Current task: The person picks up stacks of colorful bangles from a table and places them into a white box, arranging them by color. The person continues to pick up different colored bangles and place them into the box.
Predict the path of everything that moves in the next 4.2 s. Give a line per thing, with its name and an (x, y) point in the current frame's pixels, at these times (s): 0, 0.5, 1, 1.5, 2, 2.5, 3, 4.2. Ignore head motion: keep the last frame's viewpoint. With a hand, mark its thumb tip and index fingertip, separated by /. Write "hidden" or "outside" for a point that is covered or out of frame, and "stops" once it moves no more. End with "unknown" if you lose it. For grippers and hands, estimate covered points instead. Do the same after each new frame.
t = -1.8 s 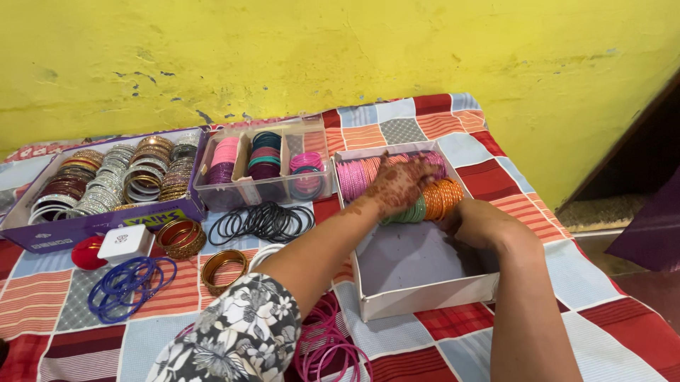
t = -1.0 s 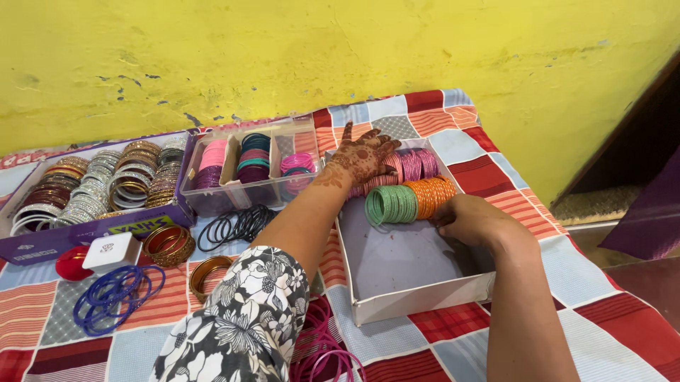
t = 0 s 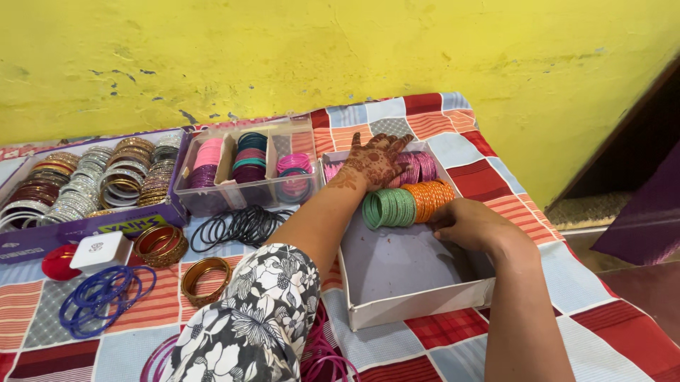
blue bangle stack: (104, 299) (104, 299) (104, 299) (104, 299) (104, 299) (120, 292) (72, 297) (133, 312)
left hand: (412, 168)/(409, 134) (422, 165)/(416, 133) (414, 154)/(408, 125) (235, 220)/(249, 197) (108, 340)/(94, 294) (126, 313)/(114, 288) (87, 303)/(84, 292) (161, 311)/(169, 293)
right hand: (440, 237)/(433, 223) (440, 237)/(433, 223) (437, 238)/(432, 225) (401, 232)/(392, 214) (236, 326)/(229, 302) (150, 356)/(144, 339) (130, 307)/(135, 299) (147, 349)/(149, 327)

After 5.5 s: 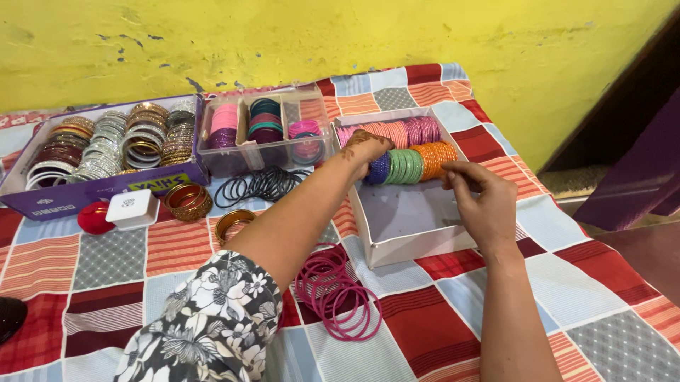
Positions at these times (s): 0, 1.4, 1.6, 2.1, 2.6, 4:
dark pink bangle stack: (336, 292) (336, 292) (336, 292) (336, 292) (333, 302) (314, 252)
left hand: (391, 145)/(383, 151) (363, 149)/(362, 141) (328, 199)/(334, 185) (291, 293)/(318, 261) (283, 290)/(306, 270) (267, 220)/(278, 208)
right hand: (453, 175)/(446, 166) (431, 183)/(423, 172) (399, 190)/(389, 178) (351, 309)/(293, 248) (350, 310)/(303, 263) (332, 238)/(326, 201)

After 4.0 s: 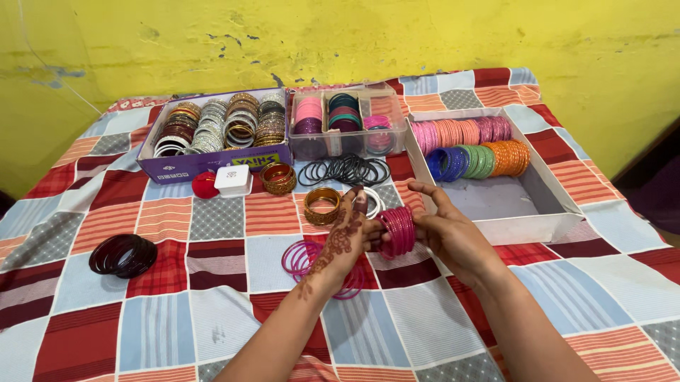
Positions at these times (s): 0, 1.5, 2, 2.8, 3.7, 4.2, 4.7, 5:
dark pink bangle stack: (396, 231) (445, 154) (444, 156) (437, 173) stops
left hand: (359, 197)/(360, 190) (462, 135)/(438, 121) (457, 143)/(434, 123) (451, 147)/(424, 125) (443, 117)/(437, 133) (452, 112)/(439, 128) (446, 126)/(439, 125) (447, 138)/(437, 130)
right hand: (416, 219)/(409, 186) (543, 173)/(541, 158) (543, 174)/(537, 160) (529, 177)/(520, 162) (444, 150)/(440, 158) (453, 150)/(451, 158) (441, 172)/(448, 175) (451, 194)/(431, 188)

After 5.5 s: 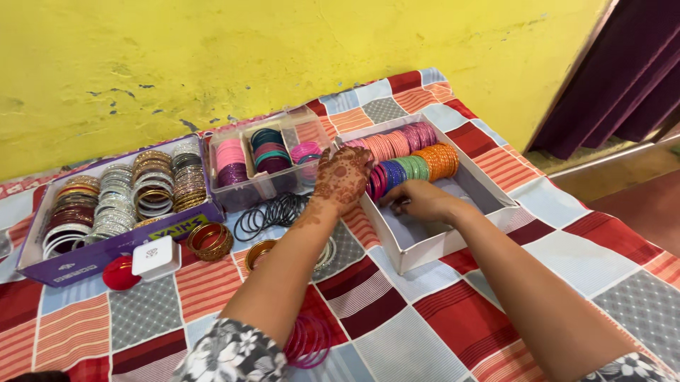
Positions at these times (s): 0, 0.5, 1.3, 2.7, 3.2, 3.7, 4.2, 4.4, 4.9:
magenta bangle stack: (304, 340) (304, 340) (304, 340) (304, 340) (304, 340) (304, 340) outside outside outside
left hand: (373, 167)/(371, 154) (374, 173)/(365, 152) (384, 171)/(375, 140) (397, 179)/(395, 146) (373, 175)/(370, 141) (272, 310)/(267, 299) (292, 381)/(284, 332) (289, 371)/(282, 341) (259, 350)/(262, 327)
right hand: (407, 211)/(385, 205) (385, 206)/(370, 199) (419, 205)/(404, 202) (424, 195)/(407, 190) (422, 187)/(404, 183) (336, 319)/(321, 302) (310, 319)/(303, 302) (294, 318)/(291, 297) (275, 300)/(287, 275)

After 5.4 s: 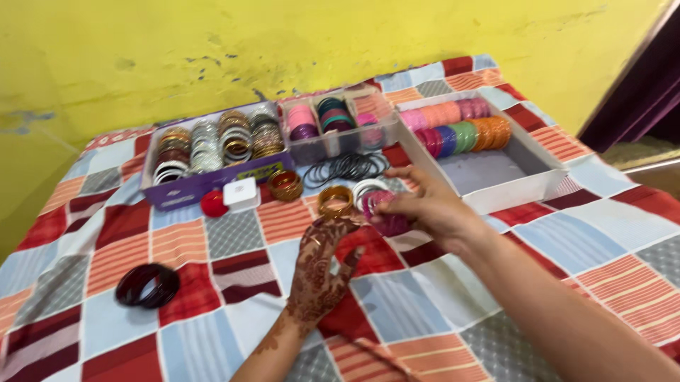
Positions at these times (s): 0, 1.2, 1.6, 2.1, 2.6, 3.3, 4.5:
magenta bangle stack: (387, 213) (541, 110) (527, 123) (518, 116) (512, 113) (504, 116) (505, 117)
left hand: (359, 249)/(351, 226) (498, 133)/(493, 113) (499, 134)/(493, 110) (500, 133)/(491, 107) (501, 131)/(492, 108) (500, 127)/(489, 101) (493, 123)/(484, 96)
right hand: (387, 206)/(387, 177) (553, 93)/(545, 86) (534, 112)/(530, 100) (519, 112)/(518, 95) (507, 113)/(508, 94) (511, 93)/(505, 95) (511, 116)/(506, 109)

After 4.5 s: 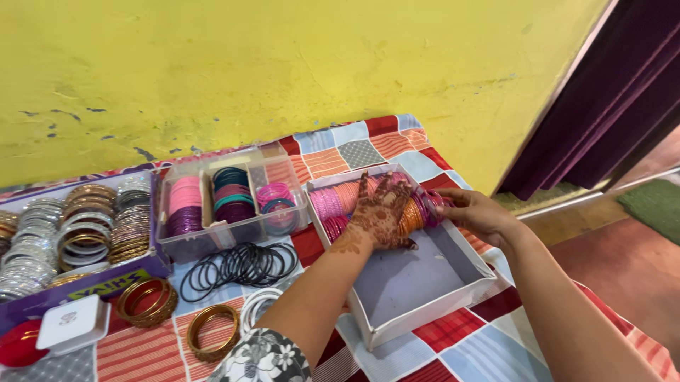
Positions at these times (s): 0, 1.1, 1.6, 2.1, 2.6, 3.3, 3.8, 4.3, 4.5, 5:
single thin pink bangle: hidden hidden hidden hidden hidden (456, 205) (424, 177) (426, 170) (421, 172) (415, 176)
left hand: (417, 216)/(407, 182) (414, 241)/(416, 191) (423, 240)/(434, 188) (425, 239)/(431, 191) (423, 236)/(425, 190) (426, 232)/(426, 191) (421, 229)/(422, 190) (416, 234)/(415, 185) (423, 237)/(414, 182) (423, 234)/(415, 182)
right hand: (436, 208)/(432, 195) (427, 227)/(437, 203) (426, 232)/(442, 210) (436, 214)/(436, 215) (442, 209)/(436, 216) (456, 197)/(453, 191) (433, 163)/(426, 158) (430, 163)/(425, 152) (423, 162)/(417, 154) (420, 165)/(415, 163)

